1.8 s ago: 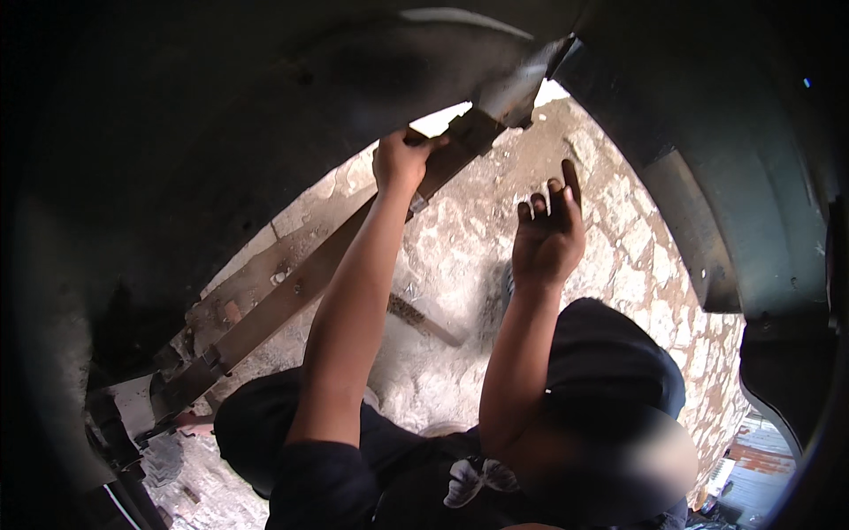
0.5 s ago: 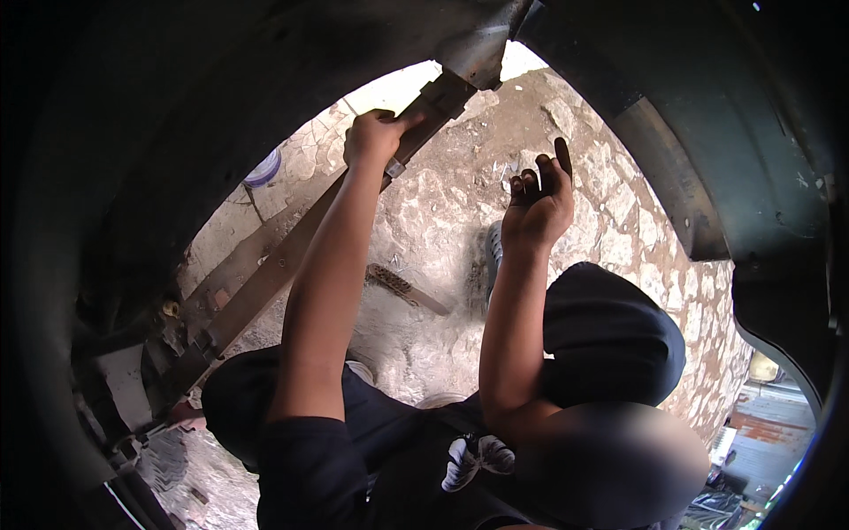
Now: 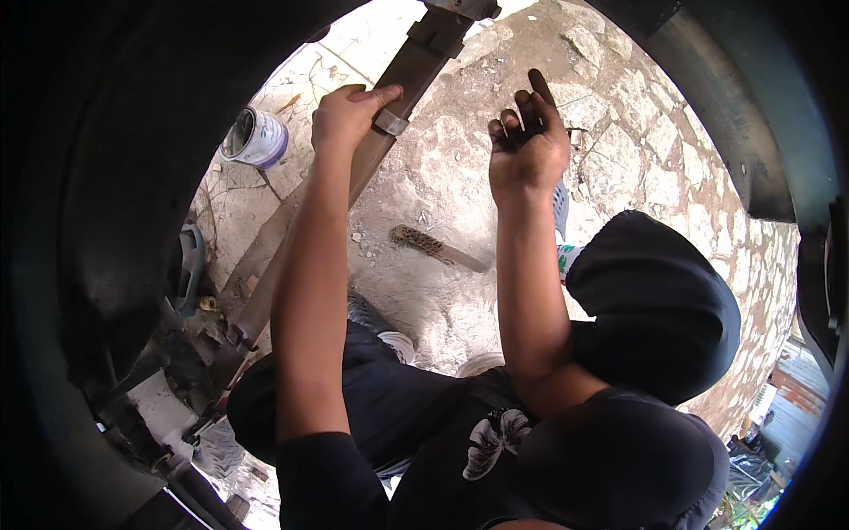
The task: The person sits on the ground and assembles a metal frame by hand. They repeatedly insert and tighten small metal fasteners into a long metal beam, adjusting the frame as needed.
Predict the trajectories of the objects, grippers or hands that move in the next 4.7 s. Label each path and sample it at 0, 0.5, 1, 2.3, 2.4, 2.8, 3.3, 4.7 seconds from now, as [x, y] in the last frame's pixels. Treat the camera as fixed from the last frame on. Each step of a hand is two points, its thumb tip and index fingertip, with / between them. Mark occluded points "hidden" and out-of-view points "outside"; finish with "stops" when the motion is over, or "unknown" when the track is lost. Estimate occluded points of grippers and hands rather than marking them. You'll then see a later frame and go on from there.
left hand: [401, 89]/[367, 94] [397, 90]/[367, 92] [411, 62]/[373, 69] [392, 79]/[363, 105] [399, 63]/[371, 87] [392, 82]/[364, 107] [406, 79]/[372, 101] [423, 152]/[441, 146]
right hand: [537, 101]/[536, 76] [570, 98]/[563, 71] [447, 137]/[429, 98] [484, 112]/[474, 84] [486, 114]/[476, 85] [510, 110]/[501, 82] [503, 111]/[498, 77] [509, 71]/[485, 92]

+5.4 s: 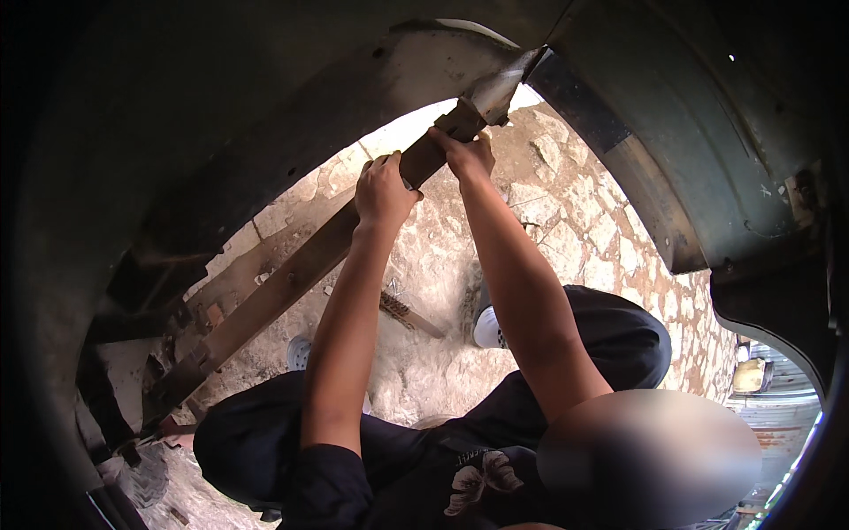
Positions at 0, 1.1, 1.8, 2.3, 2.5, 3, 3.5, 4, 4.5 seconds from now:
right hand: [432, 135]/[475, 139] [429, 131]/[473, 130] [432, 143]/[481, 139] [424, 135]/[455, 137] [431, 143]/[456, 147] [436, 148]/[480, 143] [436, 150]/[469, 153] [427, 141]/[450, 147] [425, 137]/[467, 130]

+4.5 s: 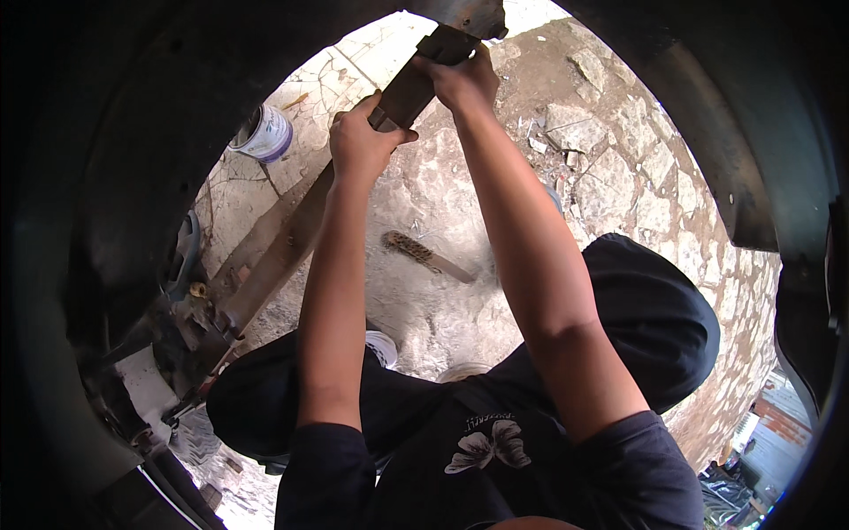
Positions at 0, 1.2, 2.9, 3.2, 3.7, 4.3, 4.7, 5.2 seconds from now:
small piece of brown sandpaper: hidden [482, 113] [445, 75] [450, 73] [439, 63] [454, 75] [437, 68] [441, 70]
left hand: [413, 137]/[378, 100] [417, 134]/[381, 95] [420, 73]/[436, 67] [427, 69]/[440, 66] [421, 62]/[434, 60] [436, 65]/[447, 64] [427, 64]/[430, 59] [428, 56]/[436, 57]
right hand: [412, 65]/[469, 49] [450, 111]/[484, 113] [454, 89]/[451, 82] [465, 91]/[450, 75] [467, 89]/[445, 71] [478, 95]/[453, 78] [469, 91]/[444, 75] [468, 89]/[445, 74]

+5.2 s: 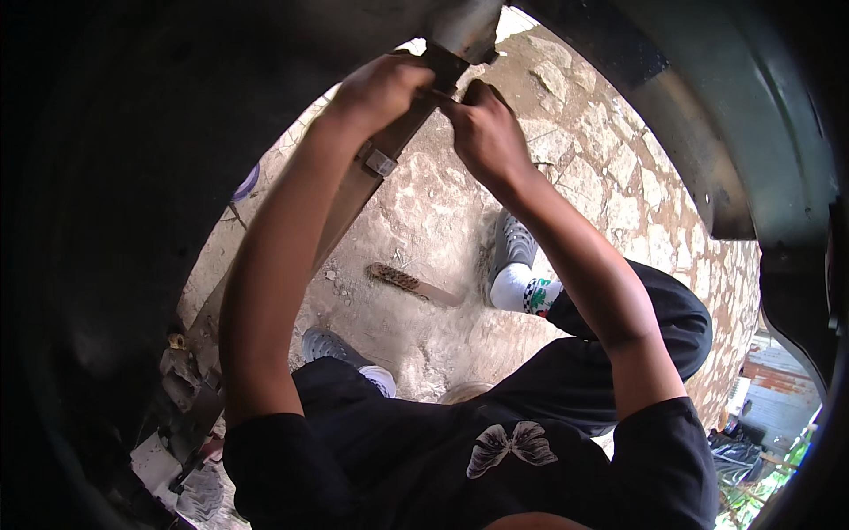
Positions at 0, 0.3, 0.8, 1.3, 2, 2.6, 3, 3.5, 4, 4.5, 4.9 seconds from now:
small piece of brown sandpaper: [432, 94] [437, 91] [413, 86] [412, 82] [431, 202] [403, 311] [421, 262] [456, 151] [435, 134] [448, 159] [462, 249]
left hand: [419, 79]/[427, 80] [424, 83]/[429, 77] [398, 81]/[405, 77] [401, 85]/[406, 80] [419, 194]/[411, 194] [395, 316]/[388, 309] [404, 301]/[389, 289] [411, 293]/[408, 287] [428, 297]/[415, 285] [407, 295]/[402, 286] [428, 274]/[426, 265]
right hand: [460, 114]/[437, 97] [458, 111]/[442, 102] [437, 104]/[426, 99] [441, 109]/[428, 104] [436, 226]/[439, 206] [408, 311]/[408, 309] [429, 267]/[431, 262] [451, 162]/[452, 154] [409, 129]/[431, 130] [431, 159]/[441, 158] [465, 243]/[463, 239]

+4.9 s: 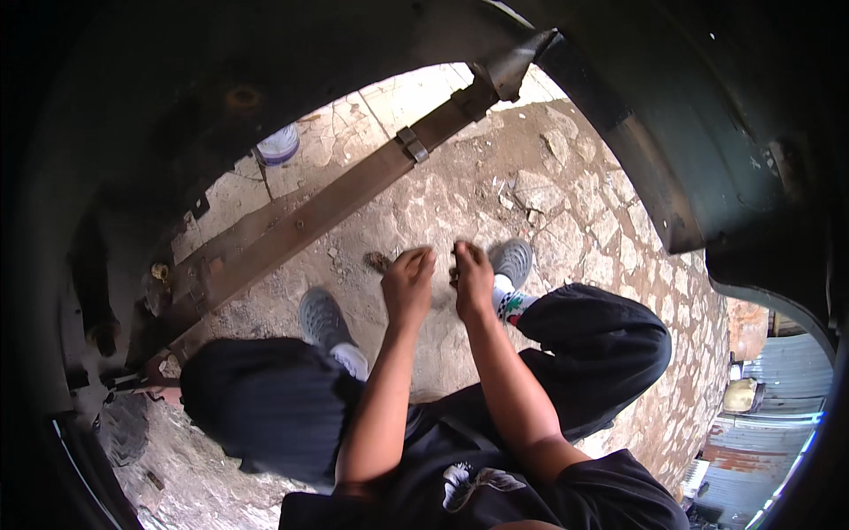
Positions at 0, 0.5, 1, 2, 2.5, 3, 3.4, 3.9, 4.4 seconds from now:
small piece of brown sandpaper: [458, 249] [448, 137] [433, 131] [418, 143] [424, 149] [430, 128] [408, 130] [412, 129] [415, 128]
left hand: [429, 253]/[427, 249] [415, 232]/[421, 227] [394, 223]/[396, 217] [388, 140]/[400, 130] [389, 134]/[398, 128] [388, 137]/[398, 124] [382, 136]/[387, 133] [380, 127]/[380, 126] [361, 135]/[374, 128]
right hand: [462, 243]/[459, 243] [449, 140]/[451, 133] [426, 134]/[426, 127] [413, 146]/[420, 139] [418, 153]/[424, 144] [428, 126]/[433, 121] [411, 132]/[418, 122] [405, 131]/[414, 123] [405, 134]/[421, 127]

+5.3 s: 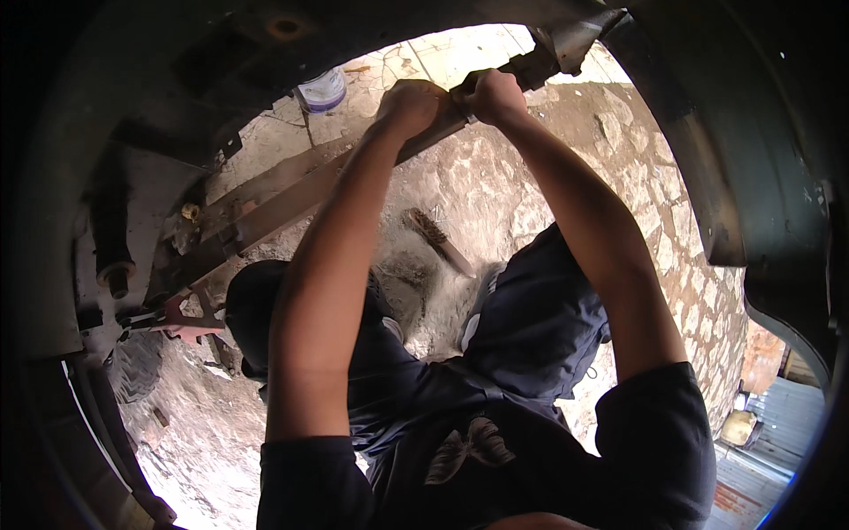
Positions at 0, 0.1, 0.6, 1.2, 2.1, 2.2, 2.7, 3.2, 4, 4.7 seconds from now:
small piece of brown sandpaper: [471, 95] [472, 95] [461, 173] [484, 180] [466, 186] [465, 186] [466, 190] [465, 187] [456, 172] [493, 105]
left hand: [437, 101]/[444, 97] [436, 112]/[440, 107] [454, 173]/[453, 162] [464, 167]/[459, 153] [452, 173]/[443, 155] [450, 173]/[441, 156] [453, 171]/[446, 156] [448, 170]/[438, 153] [446, 174]/[442, 163] [438, 130]/[434, 127]
right hand: [459, 97]/[472, 90] [463, 105]/[472, 99] [466, 164]/[460, 170] [477, 150]/[470, 155] [473, 155]/[460, 151] [470, 158]/[455, 154] [460, 182]/[453, 171] [465, 173]/[450, 165] [460, 181]/[459, 172] [495, 107]/[494, 103]

